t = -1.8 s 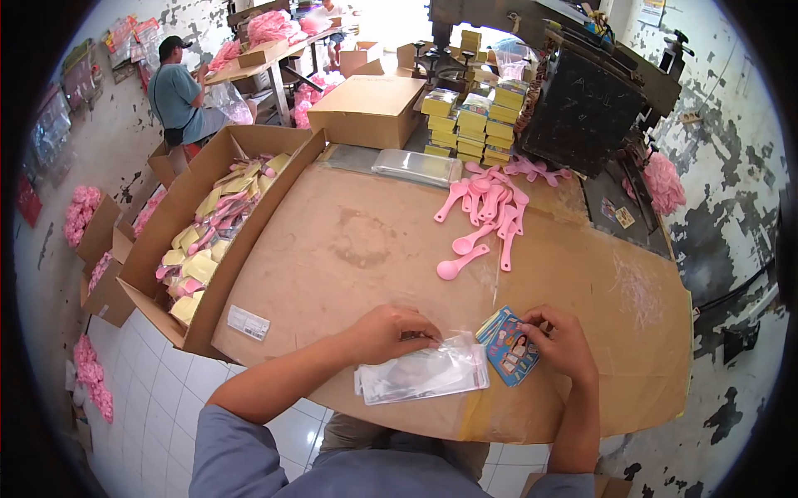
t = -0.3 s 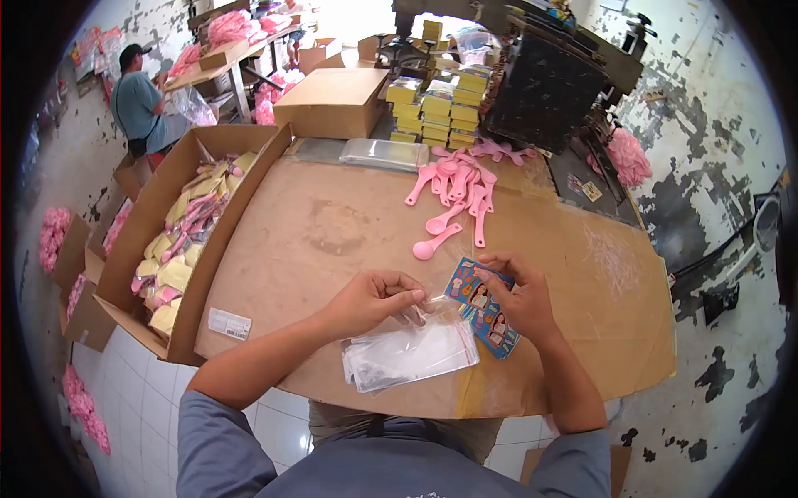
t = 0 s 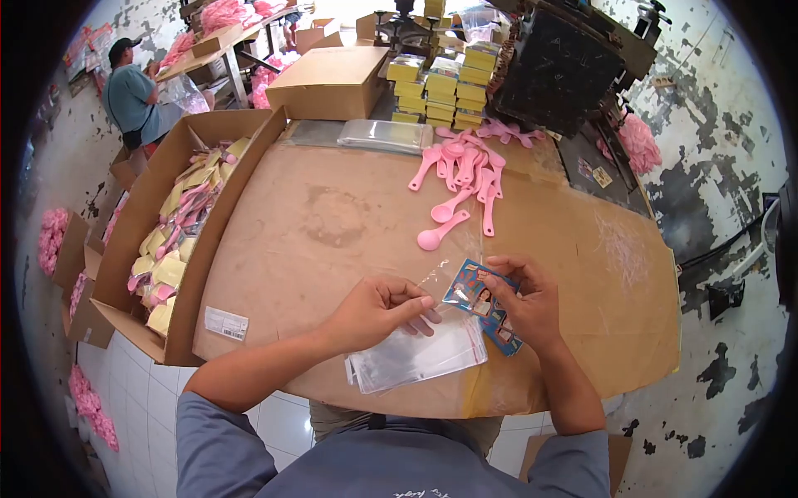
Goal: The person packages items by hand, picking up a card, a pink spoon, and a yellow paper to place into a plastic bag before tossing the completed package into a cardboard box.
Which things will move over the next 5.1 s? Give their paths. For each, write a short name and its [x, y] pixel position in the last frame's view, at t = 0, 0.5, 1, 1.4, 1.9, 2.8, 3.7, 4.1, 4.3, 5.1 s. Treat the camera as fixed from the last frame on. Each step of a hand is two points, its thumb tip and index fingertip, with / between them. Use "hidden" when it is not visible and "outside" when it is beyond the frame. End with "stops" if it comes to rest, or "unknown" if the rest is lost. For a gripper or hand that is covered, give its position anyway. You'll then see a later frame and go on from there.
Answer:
clear plastic bag: [418, 299] [437, 320] [429, 316] [415, 314] [410, 303] [415, 338] [420, 337] [411, 346] [413, 348] [424, 319]
blue picture card with yellow back: [475, 289] [445, 322] [428, 317] [411, 316] [406, 303] [411, 341] [421, 346] [410, 357] [410, 357] [423, 323]
pink plastic spoon: [489, 209] [489, 209] [489, 209] [489, 209] [479, 264] [412, 336] hidden hidden hidden hidden
left hand: [430, 301]/[435, 308] [432, 320]/[434, 317] [429, 319]/[430, 313] [423, 304]/[430, 298] [417, 289]/[423, 277] [428, 315]/[445, 311] [420, 319]/[432, 280] [423, 325]/[431, 275] [422, 331]/[436, 282] [419, 290]/[420, 290]
right hand: [487, 282]/[490, 267] [468, 312]/[458, 296] [459, 313]/[457, 294] [482, 234]/[490, 234] [503, 262]/[498, 252] [483, 338]/[428, 247] [444, 300]/[445, 285] [446, 291]/[442, 272] [453, 278]/[454, 265] [548, 286]/[547, 259]

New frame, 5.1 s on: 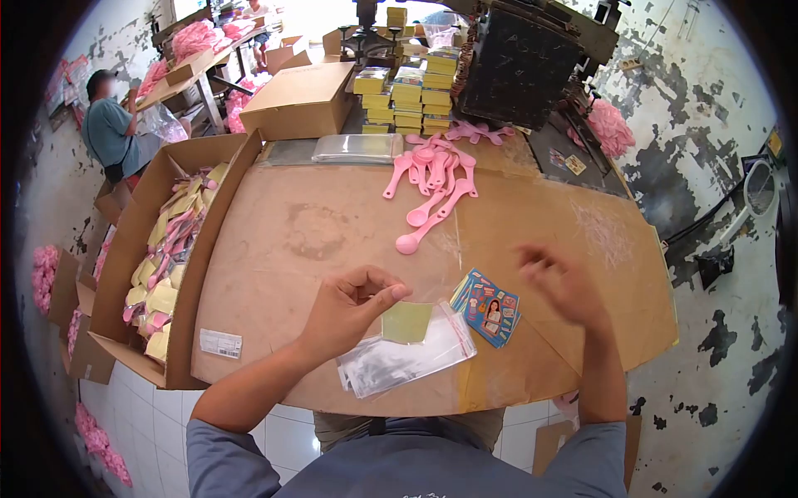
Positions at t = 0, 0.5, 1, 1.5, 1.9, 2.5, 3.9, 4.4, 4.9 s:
clear plastic bag: [407, 317] [418, 310] [418, 310] [419, 316] [420, 317] [379, 249] hidden hidden hidden
blue picture card with yellow back: [407, 322] [418, 318] [419, 317] [419, 317] [420, 319] [380, 250] hidden hidden hidden
clear plastic bag: hidden hidden hidden hidden hidden [400, 352] [395, 299] [419, 323] [392, 314]
blue picture card with yellow back: [493, 312] [493, 312] [493, 312] [493, 312] [493, 312] [493, 312] [459, 296] [431, 320] [391, 316]
left hand: [398, 290]/[399, 291] [398, 290]/[408, 279] [396, 291]/[407, 277] [391, 287]/[405, 281] [397, 291]/[407, 279] [354, 254]/[361, 240] [400, 294]/[399, 268] [417, 325]/[420, 283] [401, 298]/[402, 267]
right hand: [524, 274]/[521, 249] [437, 292]/[428, 277] [442, 289]/[433, 280] [447, 287]/[438, 283] [443, 287]/[435, 272] [458, 282]/[452, 260] [471, 300]/[466, 280] [449, 319]/[434, 296] [446, 242]/[436, 233]

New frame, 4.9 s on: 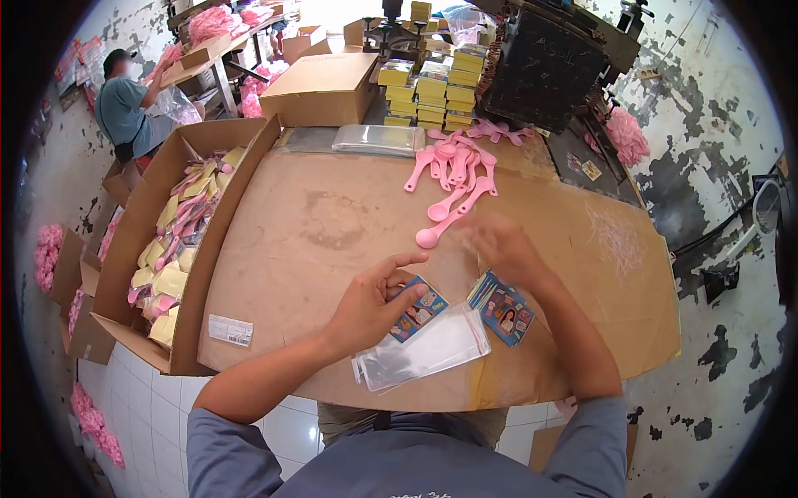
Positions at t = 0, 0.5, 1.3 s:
clear plastic bag: [415, 308] [418, 301] [410, 328]
pink plastic spoon: [475, 194] [470, 253] [408, 341]
left hand: [423, 292]/[425, 261] [423, 284]/[428, 259] [424, 288]/[435, 277]
right hand: [469, 238]/[459, 229] [474, 235]/[473, 207] [456, 277]/[444, 265]

